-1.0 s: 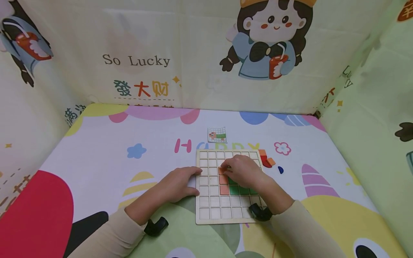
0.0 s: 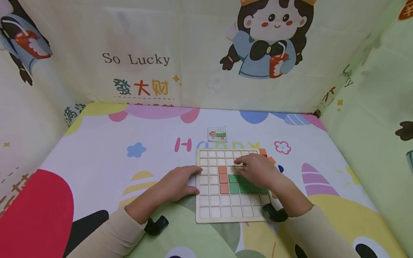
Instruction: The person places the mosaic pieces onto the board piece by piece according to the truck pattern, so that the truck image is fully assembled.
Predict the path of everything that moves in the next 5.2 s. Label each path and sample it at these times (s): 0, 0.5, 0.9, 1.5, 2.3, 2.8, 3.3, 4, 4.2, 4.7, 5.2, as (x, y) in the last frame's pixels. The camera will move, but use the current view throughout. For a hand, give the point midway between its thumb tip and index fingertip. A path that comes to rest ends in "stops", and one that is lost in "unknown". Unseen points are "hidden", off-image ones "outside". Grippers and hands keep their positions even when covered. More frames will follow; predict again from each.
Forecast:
orange square tile: (272, 161) (272, 161) (270, 160) (270, 161) (270, 162) (269, 162) (267, 165) (244, 175) (236, 179) (219, 187) (214, 189)
right hand: (237, 169) (264, 163) (271, 162) (270, 163) (270, 165) (268, 163) (268, 166) (244, 179) (235, 183) (218, 190) (214, 192)

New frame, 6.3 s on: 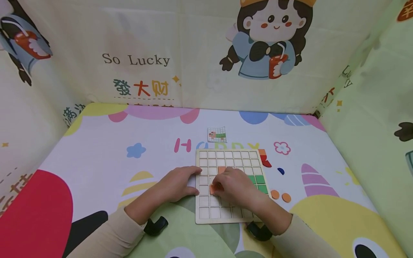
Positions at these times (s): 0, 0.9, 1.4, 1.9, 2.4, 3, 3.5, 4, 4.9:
right hand: (213, 192) (221, 186) (250, 165) (262, 158) (263, 159) (264, 162) (264, 163) (265, 162) (265, 159)

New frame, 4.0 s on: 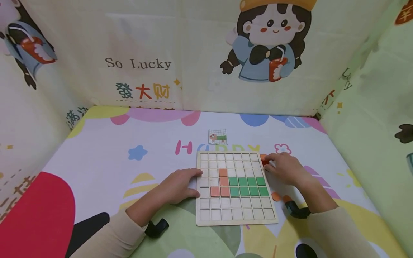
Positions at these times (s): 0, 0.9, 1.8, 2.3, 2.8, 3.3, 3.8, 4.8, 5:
orange square tile: (263, 157) (264, 157) (263, 156) (264, 155) (265, 155) (261, 156) (241, 167) (211, 191) (208, 191)
right hand: (265, 164) (265, 160) (264, 156) (266, 156) (268, 156) (262, 156) (242, 169) (209, 193) (207, 194)

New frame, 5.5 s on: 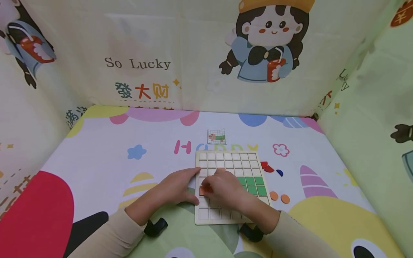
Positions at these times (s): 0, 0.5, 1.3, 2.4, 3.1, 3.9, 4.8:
right hand: (203, 193) (202, 194) (221, 177) (268, 166) (270, 167) (272, 166) (263, 164)

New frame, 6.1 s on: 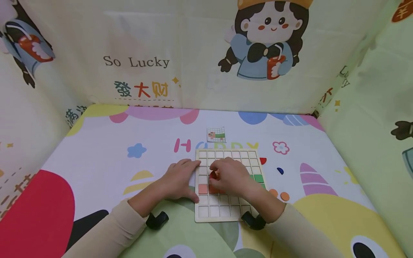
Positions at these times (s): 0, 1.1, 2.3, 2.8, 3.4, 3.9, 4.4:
red quarter-circle tile: (214, 175) (204, 179) stops
right hand: (210, 178) (203, 179) (205, 179) (227, 167) (252, 159) (262, 158) (264, 160)

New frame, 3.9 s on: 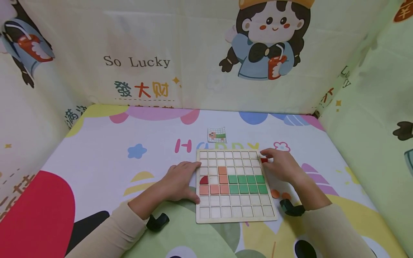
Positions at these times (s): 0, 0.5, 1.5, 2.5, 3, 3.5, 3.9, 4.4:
red quarter-circle tile: (264, 161) (265, 162) (267, 159) (267, 161) (259, 158) (250, 160) (239, 161) (226, 166)
right hand: (263, 159) (265, 161) (267, 162) (268, 162) (261, 160) (251, 161) (240, 163) (225, 168)

